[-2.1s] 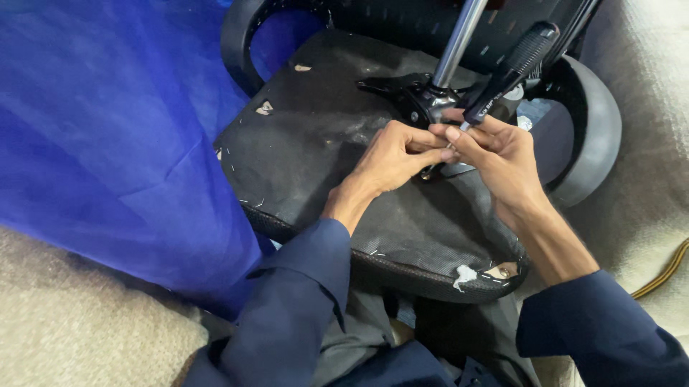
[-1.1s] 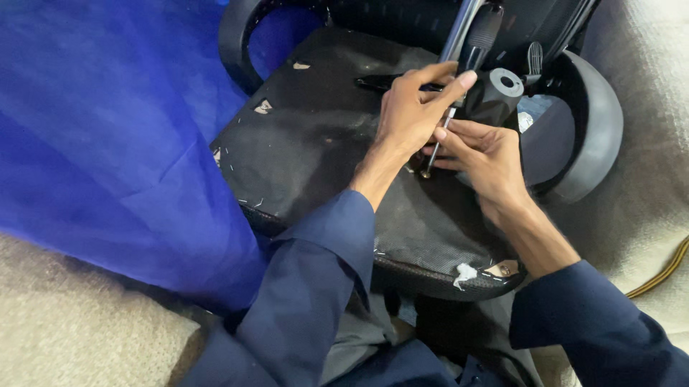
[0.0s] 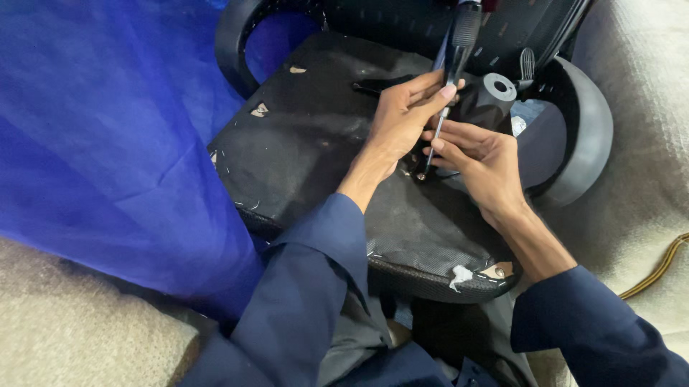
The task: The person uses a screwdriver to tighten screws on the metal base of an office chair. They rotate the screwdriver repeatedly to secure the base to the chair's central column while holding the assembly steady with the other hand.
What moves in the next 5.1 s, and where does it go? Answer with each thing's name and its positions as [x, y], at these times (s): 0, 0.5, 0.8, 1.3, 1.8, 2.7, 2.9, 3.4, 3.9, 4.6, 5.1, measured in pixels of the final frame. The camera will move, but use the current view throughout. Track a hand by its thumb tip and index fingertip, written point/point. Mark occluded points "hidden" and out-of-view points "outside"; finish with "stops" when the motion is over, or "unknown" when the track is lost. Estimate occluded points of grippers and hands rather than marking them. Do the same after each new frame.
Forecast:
black-handled screwdriver: [453, 71] [453, 75] [463, 79] [451, 83] [448, 75] [443, 75] [443, 75] [530, 98] [548, 100] [533, 94] [538, 96]
left hand: [449, 91]/[452, 76] [462, 91]/[449, 72] [451, 87]/[465, 85] [439, 87]/[458, 95] [439, 90]/[458, 97] [431, 89]/[453, 82] [438, 97]/[451, 89] [534, 125]/[509, 100] [510, 152]/[494, 144] [520, 155]/[519, 144] [521, 157]/[521, 144]
right hand: [437, 142]/[434, 120] [433, 148]/[433, 127] [431, 145]/[427, 128] [425, 150]/[427, 135] [430, 146]/[427, 130] [438, 145]/[431, 122] [435, 149]/[429, 130] [503, 130]/[500, 112] [529, 124]/[520, 115] [540, 94]/[521, 89] [548, 99]/[528, 88]

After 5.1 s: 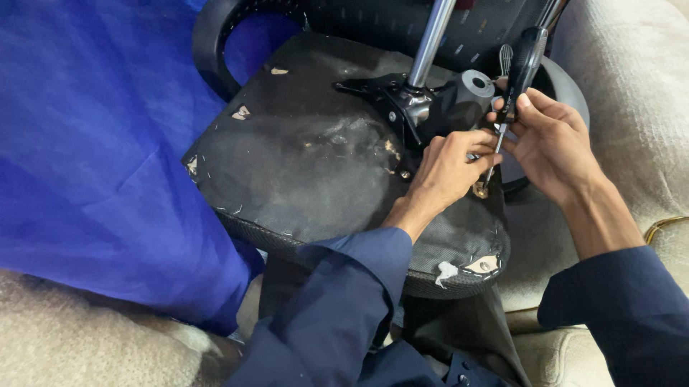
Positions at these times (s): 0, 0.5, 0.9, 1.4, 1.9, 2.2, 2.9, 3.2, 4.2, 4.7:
left hand: [500, 156]/[499, 142] [482, 186]/[498, 152] [481, 185]/[492, 154] [502, 158]/[500, 141] [511, 156]/[497, 147] [501, 153]/[503, 145] [500, 143]/[503, 142] [502, 150]/[499, 148] [490, 184]/[505, 147] [482, 187]/[498, 144]
right hand: [524, 98]/[504, 87] [526, 94]/[503, 82] [526, 97]/[504, 86] [524, 94]/[509, 86] [508, 101]/[505, 85] [529, 81]/[504, 74] [518, 91]/[501, 76] [507, 101]/[494, 87] [528, 90]/[519, 67] [527, 93]/[520, 68]

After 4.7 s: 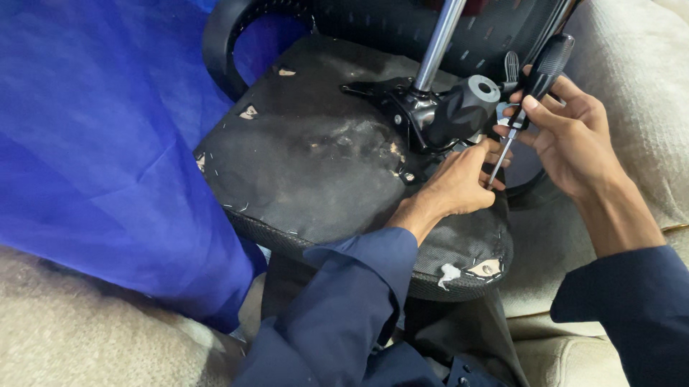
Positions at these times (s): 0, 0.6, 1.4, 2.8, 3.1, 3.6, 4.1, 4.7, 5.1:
left hand: [485, 191]/[501, 149] [515, 167]/[505, 148] [510, 157]/[505, 155] [509, 156]/[505, 153] [506, 152]/[508, 153] [502, 157]/[504, 151] [504, 160]/[500, 163] [499, 181]/[501, 155] [503, 170]/[499, 154]
right hand: [531, 100]/[524, 75] [515, 109]/[524, 79] [529, 100]/[519, 84] [555, 64]/[532, 47] [550, 64]/[532, 46] [564, 51]/[530, 37] [573, 53]/[555, 39] [550, 59]/[543, 30] [556, 59]/[551, 34]

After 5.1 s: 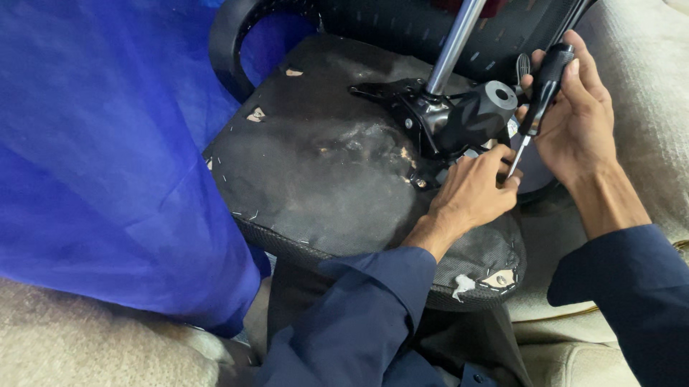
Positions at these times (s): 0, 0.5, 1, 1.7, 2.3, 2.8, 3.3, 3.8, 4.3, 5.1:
right hand: [576, 64]/[571, 36] [585, 60]/[579, 32] [600, 65]/[576, 47] [592, 61]/[576, 41] [588, 58]/[571, 38] [598, 56]/[572, 35] [604, 58]/[576, 43] [574, 63]/[578, 38] [580, 64]/[575, 43] [588, 60]/[574, 31]

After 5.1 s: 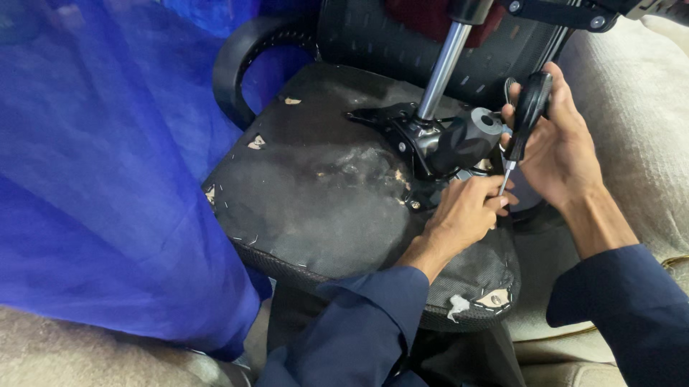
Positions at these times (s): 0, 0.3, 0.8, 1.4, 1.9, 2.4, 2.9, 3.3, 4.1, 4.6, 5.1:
right hand: [564, 90]/[551, 62] [542, 98]/[550, 76] [549, 99]/[552, 74] [548, 99]/[551, 77] [553, 93]/[539, 78] [561, 80]/[536, 59] [556, 79]/[545, 63] [544, 83]/[527, 58] [561, 80]/[544, 55] [554, 86]/[547, 52] [567, 77]/[545, 53]

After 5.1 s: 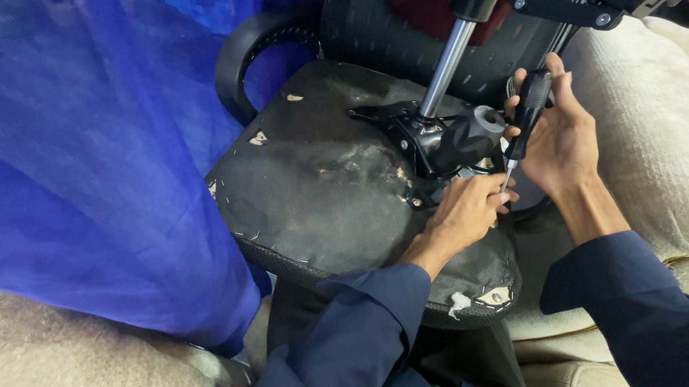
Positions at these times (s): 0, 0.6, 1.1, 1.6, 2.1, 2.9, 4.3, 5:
right hand: [573, 76]/[551, 52] [569, 76]/[548, 50] [575, 76]/[544, 61] [545, 87]/[548, 68] [542, 97]/[543, 59] [580, 74]/[545, 67] [565, 85]/[542, 59] [559, 89]/[554, 55]

